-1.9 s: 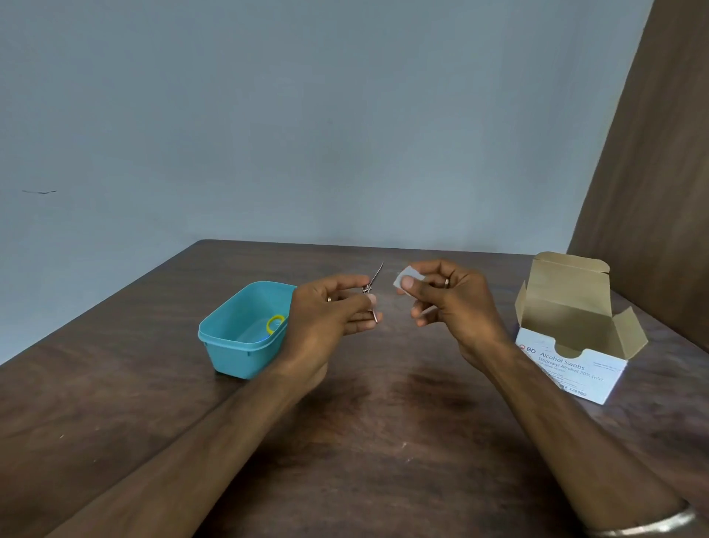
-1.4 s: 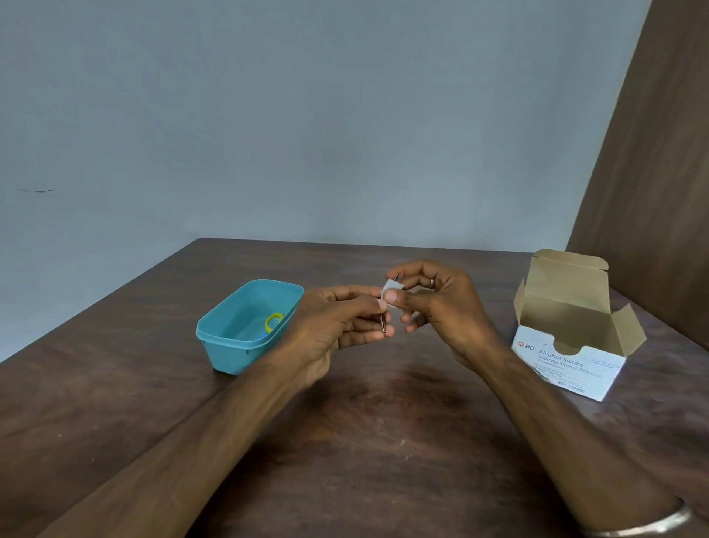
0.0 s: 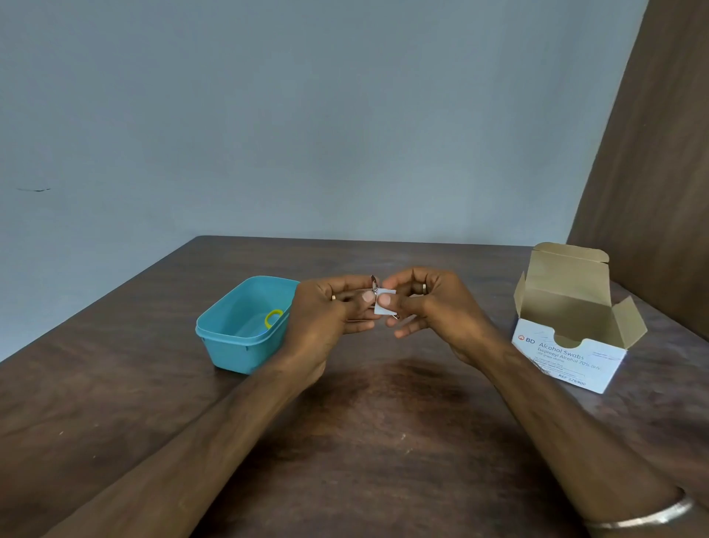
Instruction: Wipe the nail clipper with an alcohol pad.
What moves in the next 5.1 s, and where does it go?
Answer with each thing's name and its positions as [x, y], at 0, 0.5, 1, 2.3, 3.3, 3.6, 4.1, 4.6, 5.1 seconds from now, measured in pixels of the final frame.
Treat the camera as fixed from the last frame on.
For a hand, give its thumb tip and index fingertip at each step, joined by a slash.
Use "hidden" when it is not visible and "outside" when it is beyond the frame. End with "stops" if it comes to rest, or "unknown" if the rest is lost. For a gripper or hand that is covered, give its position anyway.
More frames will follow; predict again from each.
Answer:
metal nail clipper: [374, 287] [365, 281] [366, 285] [372, 275] [376, 269] [378, 292] [380, 281] [382, 289] [382, 291]
white alcohol pad: [385, 302] [381, 304] [376, 306] [383, 294] [384, 287] [387, 278] [397, 265] [392, 267] [392, 269]
left hand: [373, 295]/[376, 281] [373, 287]/[370, 275] [361, 282]/[364, 269] [366, 276]/[373, 272] [371, 285]/[383, 278] [384, 301]/[389, 279] [376, 301]/[375, 279] [377, 304]/[378, 283] [378, 305]/[377, 285]
right hand: [382, 300]/[383, 293] [376, 304]/[375, 291] [373, 305]/[370, 291] [379, 295]/[375, 280] [381, 283]/[389, 280] [388, 274]/[392, 273] [398, 266]/[401, 256] [393, 272]/[398, 251] [392, 274]/[396, 250]

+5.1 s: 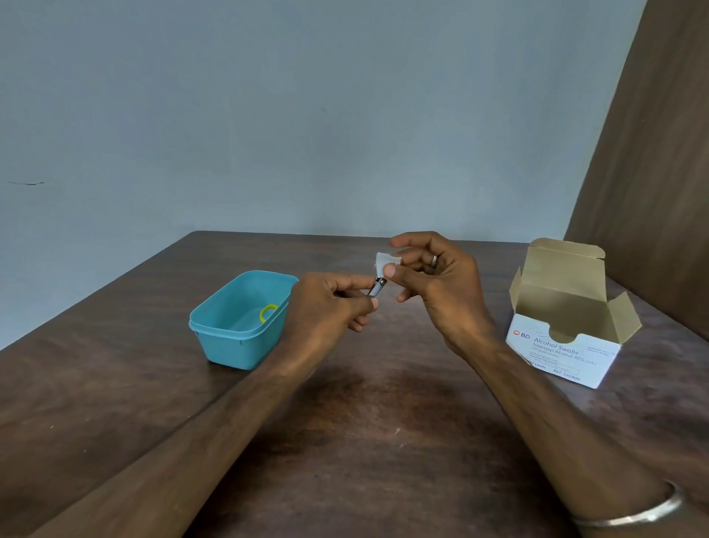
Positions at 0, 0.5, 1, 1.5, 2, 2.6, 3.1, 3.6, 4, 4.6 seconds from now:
metal nail clipper: [378, 286] [380, 289] [376, 284] [370, 273] [373, 275] [367, 271] [368, 276] [368, 277] [370, 279] [364, 275]
white alcohol pad: [388, 264] [388, 264] [387, 267] [387, 272] [386, 275] [379, 277] [384, 278] [386, 273] [385, 280] [397, 260]
left hand: [373, 300]/[373, 280] [374, 303]/[375, 282] [372, 297]/[372, 278] [377, 292]/[373, 272] [380, 296]/[375, 274] [377, 293]/[364, 261] [376, 294]/[371, 264] [372, 293]/[367, 266] [375, 298]/[374, 265] [358, 285]/[361, 261]
right hand: [387, 269]/[392, 244] [386, 269]/[392, 243] [386, 272]/[392, 243] [379, 280]/[387, 248] [382, 287]/[386, 251] [376, 286]/[398, 248] [385, 285]/[402, 246] [386, 281]/[405, 241] [381, 286]/[395, 245] [396, 268]/[396, 248]

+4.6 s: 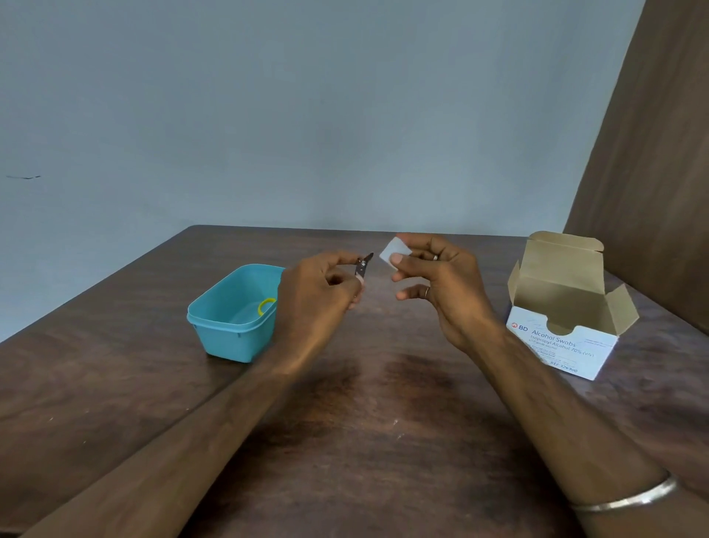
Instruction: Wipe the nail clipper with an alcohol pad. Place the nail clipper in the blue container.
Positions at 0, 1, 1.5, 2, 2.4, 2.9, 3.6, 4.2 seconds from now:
metal nail clipper: [362, 267] [363, 281] [362, 272] [361, 261] [269, 256] hidden hidden hidden
white alcohol pad: [395, 253] [382, 292] [376, 287] [377, 274] [371, 297] [372, 299] [525, 407] outside
left hand: [356, 277]/[359, 254] [349, 281]/[371, 260] [362, 279]/[366, 264] [363, 267]/[363, 252] [272, 258]/[269, 255] [267, 292]/[280, 283] [469, 340]/[448, 338] outside/[663, 521]
right hand: [394, 261]/[395, 241] [379, 299]/[371, 280] [371, 294]/[370, 286] [373, 279]/[375, 272] [366, 297]/[370, 293] [367, 296]/[369, 294] [525, 409]/[521, 397] outside

